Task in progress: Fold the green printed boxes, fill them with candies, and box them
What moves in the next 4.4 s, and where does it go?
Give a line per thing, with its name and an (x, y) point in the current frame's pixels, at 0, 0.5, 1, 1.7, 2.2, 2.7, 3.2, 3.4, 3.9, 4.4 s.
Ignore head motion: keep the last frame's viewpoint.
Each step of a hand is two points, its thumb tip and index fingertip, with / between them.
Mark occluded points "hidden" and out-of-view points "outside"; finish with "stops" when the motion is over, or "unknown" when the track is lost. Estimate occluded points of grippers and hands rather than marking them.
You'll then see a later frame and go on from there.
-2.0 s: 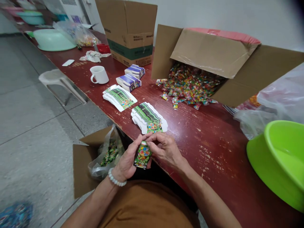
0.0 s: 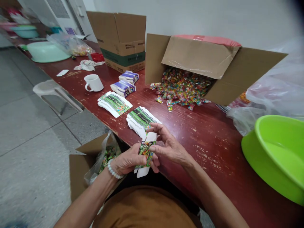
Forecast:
green printed candy box: (145, 155) (147, 154) (150, 151) (150, 160) (148, 158) (146, 153) (125, 172) (126, 154) (142, 151) (139, 158)
small clear candy packet: hidden hidden hidden hidden hidden hidden (170, 110) (156, 127) (146, 141) hidden
left hand: (149, 163)/(159, 159) (158, 152)/(157, 154) (152, 150)/(147, 136) (152, 145)/(155, 142) (147, 142)/(156, 141) (148, 143)/(150, 141) (122, 182)/(128, 174) (131, 156)/(131, 156) (149, 152)/(149, 142) (138, 140)/(149, 148)
right hand: (149, 149)/(150, 127) (150, 146)/(152, 135) (155, 141)/(157, 137) (155, 146)/(154, 147) (151, 143)/(153, 146) (157, 124)/(156, 121) (170, 108)/(168, 109) (157, 124)/(157, 121) (150, 137)/(146, 137) (149, 138)/(149, 136)

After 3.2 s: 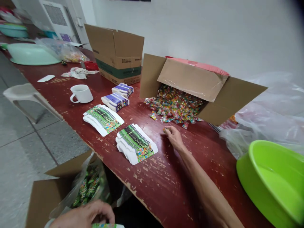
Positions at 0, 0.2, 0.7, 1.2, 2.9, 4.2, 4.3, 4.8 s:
green printed candy box: (105, 225) (110, 200) (132, 196) (128, 207) hidden hidden hidden hidden
green printed candy box: (144, 151) (144, 151) (144, 151) (144, 151) (144, 151) (136, 199) (137, 195) (141, 202)
small clear candy packet: (166, 130) (150, 156) (138, 181) hidden hidden hidden hidden hidden
left hand: outside/(110, 223) (117, 201)/(117, 200) (141, 200)/(141, 178) (128, 180)/(141, 188) (96, 177)/(95, 166) (151, 201)/(150, 201) (150, 195)/(149, 190) (142, 192)/(140, 181)
right hand: (165, 129)/(163, 129) (152, 153)/(152, 147) (144, 175)/(138, 175) (142, 180)/(142, 173) (149, 154)/(157, 148) (144, 194)/(144, 181) (145, 185)/(147, 177) (146, 183)/(149, 182)

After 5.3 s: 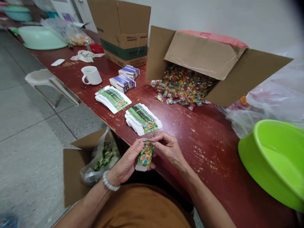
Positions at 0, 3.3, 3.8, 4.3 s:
green printed candy box: (145, 155) hidden hidden (125, 162)
bunch of wrapped colorful candies: (181, 92) (174, 107) (174, 107) (180, 109)
right hand: (150, 142)/(152, 144) (176, 79)/(184, 74) (178, 95)/(178, 91) (182, 119)/(181, 120)

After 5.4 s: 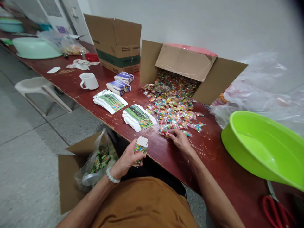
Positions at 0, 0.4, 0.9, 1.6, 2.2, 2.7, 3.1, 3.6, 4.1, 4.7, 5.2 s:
green printed candy box: (139, 153) (146, 152) (138, 157) (141, 154) (141, 157) (140, 158) (140, 156) hidden hidden hidden hidden
green printed candy box: (145, 122) (145, 122) (145, 122) (145, 122) (145, 122) (145, 122) (145, 122) (145, 122) (145, 123) (140, 144) (141, 145)
small clear candy packet: (165, 134) (153, 148) hidden hidden hidden hidden hidden hidden hidden hidden hidden
left hand: (146, 155)/(145, 147) (149, 160)/(151, 149) (139, 142)/(146, 142) (144, 140)/(147, 138) (141, 139)/(149, 139) (142, 140)/(151, 140) (140, 140)/(145, 140) (108, 140)/(104, 134) (140, 129)/(138, 119) (140, 146)/(153, 147) (151, 145)/(152, 148)
right hand: (169, 134)/(167, 133) (158, 144)/(155, 147) (146, 147)/(146, 137) (147, 143)/(148, 140) (148, 147)/(146, 151) (144, 147)/(145, 150) (139, 164)/(137, 142) (150, 127)/(152, 119) (149, 122)/(155, 120) (145, 131)/(143, 127) (147, 137)/(144, 136)

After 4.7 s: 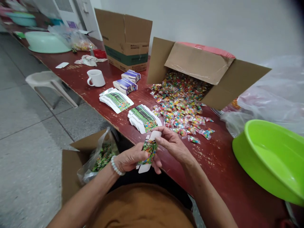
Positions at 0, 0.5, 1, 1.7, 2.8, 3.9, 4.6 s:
green printed candy box: (148, 151) (150, 152) (155, 150) (152, 158) (151, 164) (149, 155) (147, 165)
small clear candy packet: hidden hidden hidden hidden (181, 131) (154, 152) hidden
left hand: (150, 156)/(163, 155) (160, 154)/(160, 156) (156, 152)/(150, 135) (154, 146)/(155, 145) (154, 159)/(154, 156) (153, 164)/(154, 153) (150, 146)/(156, 152)
right hand: (156, 138)/(152, 133) (157, 146)/(153, 143) (160, 141)/(162, 137) (157, 144)/(157, 147) (180, 136)/(178, 130) (156, 149)/(153, 149) (154, 152)/(151, 152)

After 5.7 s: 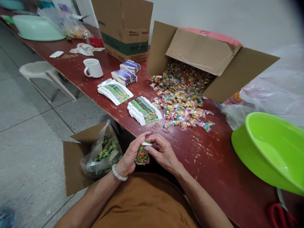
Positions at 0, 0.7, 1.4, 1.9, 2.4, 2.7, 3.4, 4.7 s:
green printed candy box: (143, 154) (143, 155) (128, 149) hidden hidden hidden hidden hidden
green printed candy box: (151, 117) (151, 117) (151, 117) (151, 117) (145, 135) (147, 151) (153, 141) (152, 147)
left hand: (147, 137)/(151, 133) (146, 137)/(153, 136) (126, 134)/(131, 133) (118, 133)/(117, 126) (137, 129)/(142, 126) (151, 157)/(163, 154) (156, 143)/(152, 132) (151, 128)/(161, 133)
right hand: (145, 148)/(146, 144) (145, 151)/(145, 144) (132, 159)/(135, 132) (150, 117)/(159, 116) (157, 121)/(156, 124) (155, 131)/(151, 131) (158, 135)/(156, 132) (157, 135)/(154, 135)

